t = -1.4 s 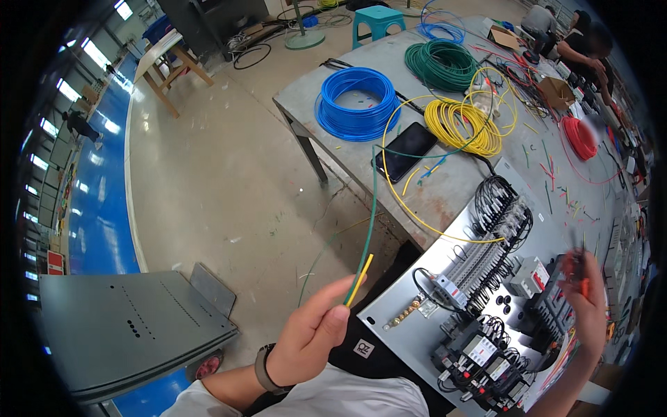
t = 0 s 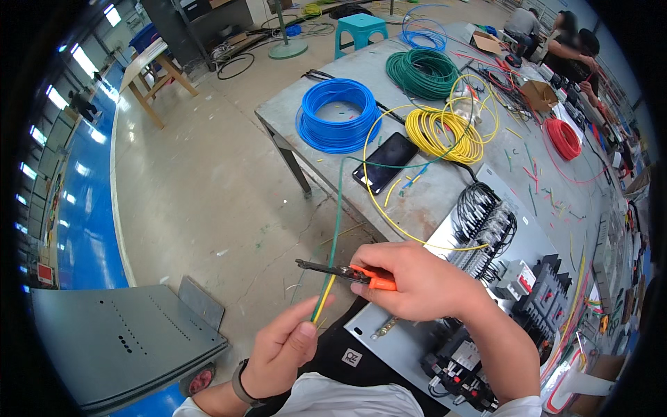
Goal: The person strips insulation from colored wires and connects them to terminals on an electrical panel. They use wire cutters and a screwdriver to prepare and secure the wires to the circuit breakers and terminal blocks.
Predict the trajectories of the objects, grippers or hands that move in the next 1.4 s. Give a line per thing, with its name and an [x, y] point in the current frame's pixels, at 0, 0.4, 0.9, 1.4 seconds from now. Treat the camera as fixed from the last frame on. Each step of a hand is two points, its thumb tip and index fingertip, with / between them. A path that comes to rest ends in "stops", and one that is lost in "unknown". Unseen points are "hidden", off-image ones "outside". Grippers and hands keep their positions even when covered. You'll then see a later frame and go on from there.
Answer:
orange-handled wire cutters: [354, 274] [508, 224] [507, 227] [505, 229]
green and yellow wire pieces: [322, 299] [322, 303] [326, 302] [307, 302]
left hand: [312, 325]/[326, 297] [308, 326]/[326, 310] [311, 324]/[330, 315] [294, 321]/[310, 314]
right hand: [360, 288]/[366, 275] [499, 230]/[512, 217] [448, 195]/[458, 179] [377, 158]/[417, 147]

